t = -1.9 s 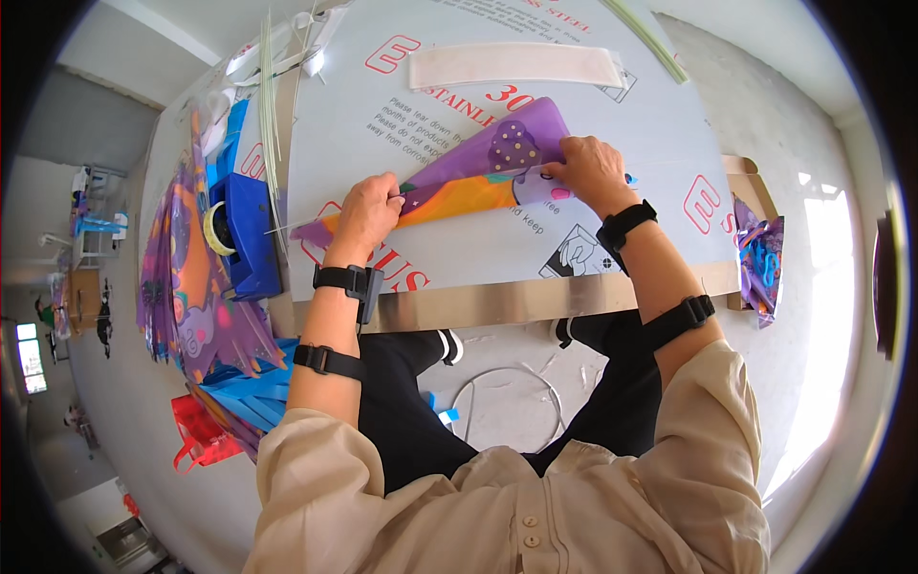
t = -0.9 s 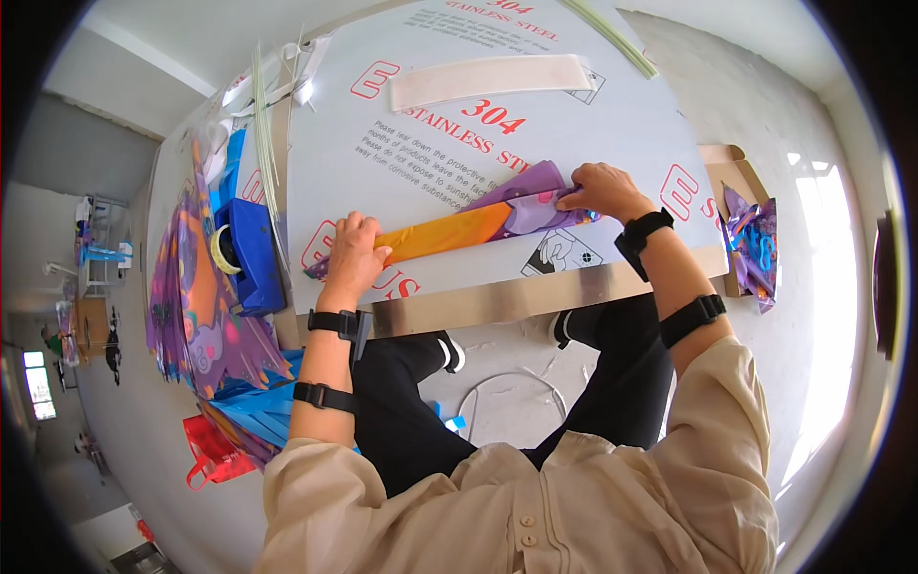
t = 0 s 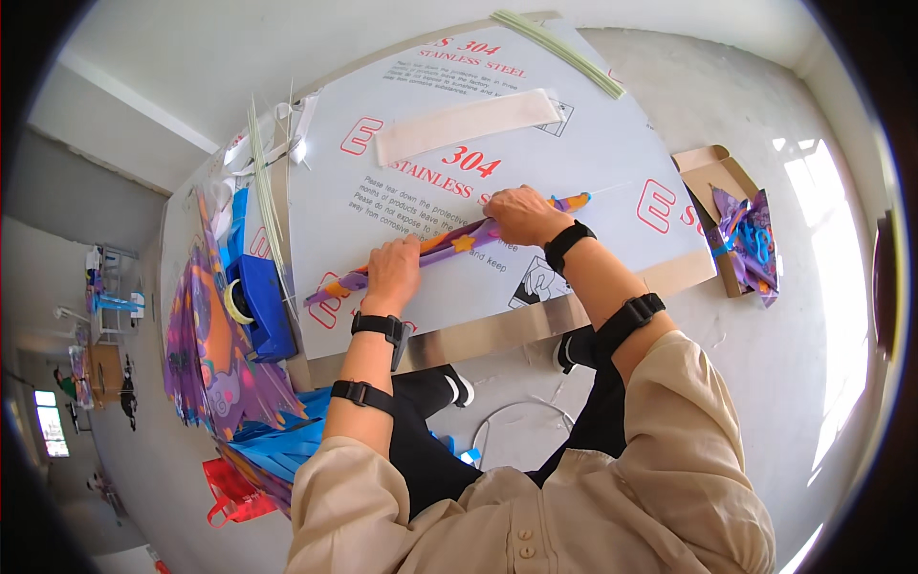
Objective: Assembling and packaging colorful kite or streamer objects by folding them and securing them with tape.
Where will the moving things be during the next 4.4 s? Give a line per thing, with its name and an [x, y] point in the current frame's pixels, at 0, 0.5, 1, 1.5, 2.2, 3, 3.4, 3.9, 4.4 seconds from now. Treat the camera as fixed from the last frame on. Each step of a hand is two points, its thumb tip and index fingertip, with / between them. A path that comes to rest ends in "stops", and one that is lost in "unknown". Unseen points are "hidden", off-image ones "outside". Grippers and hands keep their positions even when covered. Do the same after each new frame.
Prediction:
purple and orange patterned kite: [456, 241] [413, 221] [406, 264] [412, 260] [435, 264] [465, 312] [446, 359] [410, 393] [426, 387]
clear plastic sleeve: hidden hidden hidden [479, 122] [734, 210] [676, 262] [636, 244] [611, 239] [608, 244]
whitish stack of plastic sleeves: [466, 123] [466, 123] [466, 123] [472, 125] [482, 142] stops
left hand: [407, 256]/[412, 252] [439, 270]/[442, 268] [427, 314]/[423, 319] [430, 319]/[424, 327] [443, 313]/[441, 316] [401, 383]/[392, 376] [393, 458]/[390, 454] [352, 485]/[351, 478] [364, 475]/[362, 468]
right hand: [509, 222]/[502, 221] [452, 269]/[455, 263] [460, 148]/[467, 112] [473, 121]/[479, 124] [741, 232]/[742, 240] [745, 270]/[772, 270] [555, 253]/[560, 217] [557, 275]/[545, 235] [508, 287]/[524, 263]

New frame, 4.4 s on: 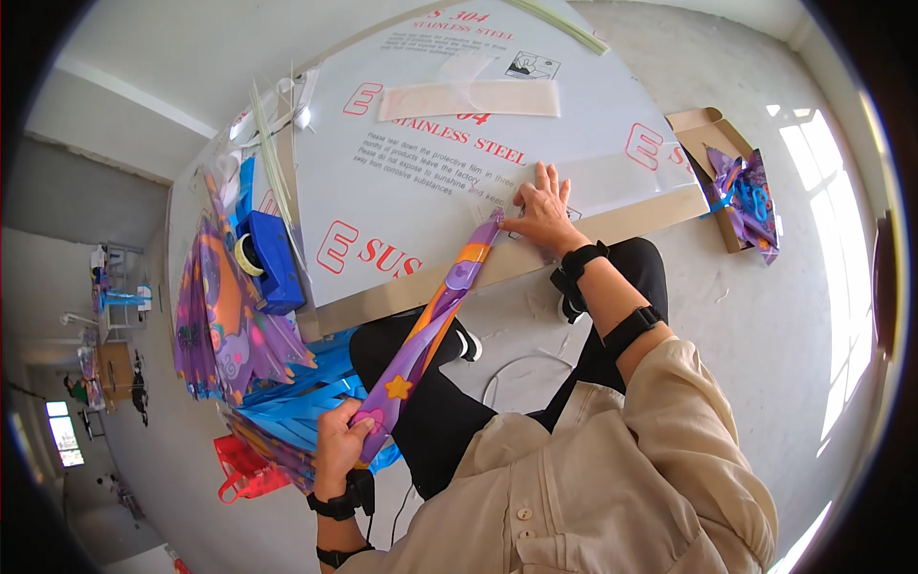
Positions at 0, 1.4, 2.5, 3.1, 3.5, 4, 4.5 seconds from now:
purple and orange patterned kite: [432, 324] [436, 322] [445, 201] [418, 225] [415, 220] [386, 217] [388, 196]
clear plastic sleeve: [600, 182] [594, 176] [477, 32] [387, 123] [397, 165] [385, 194] [403, 197]
left hand: [373, 420]/[370, 413] [370, 414]/[368, 405] [417, 353]/[411, 348] [441, 276]/[429, 274] [453, 297]/[471, 297] [452, 290]/[465, 290] [479, 307]/[490, 311]
right hand: [507, 227]/[520, 205] [520, 198]/[517, 190] [416, 340]/[422, 328] [443, 226]/[456, 213] [452, 225]/[445, 237] [453, 251]/[455, 270] [467, 262]/[471, 282]

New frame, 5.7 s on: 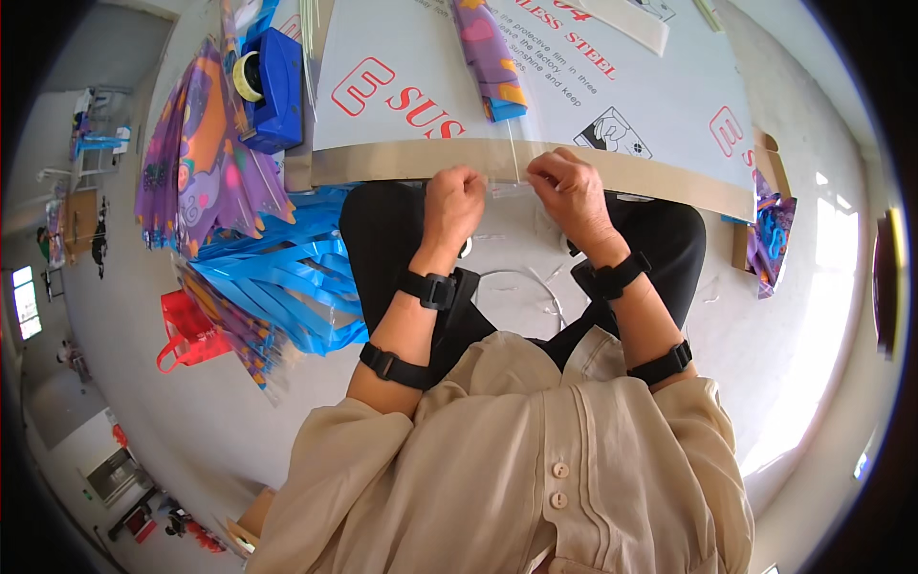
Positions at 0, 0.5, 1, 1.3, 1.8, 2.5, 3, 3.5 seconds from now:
left hand: [481, 179]/[483, 185] [486, 157]/[501, 185] [497, 169]/[494, 183] [502, 168]/[499, 183] [486, 170]/[473, 186] [476, 190]/[509, 156] [495, 177]/[499, 168] [488, 178]/[494, 172]
right hand: [539, 178]/[539, 173] [506, 185]/[509, 186] [506, 182]/[514, 179] [531, 172]/[538, 175] [618, 232]/[626, 234] [591, 219]/[593, 223] [589, 197]/[579, 185] [546, 180]/[544, 173]

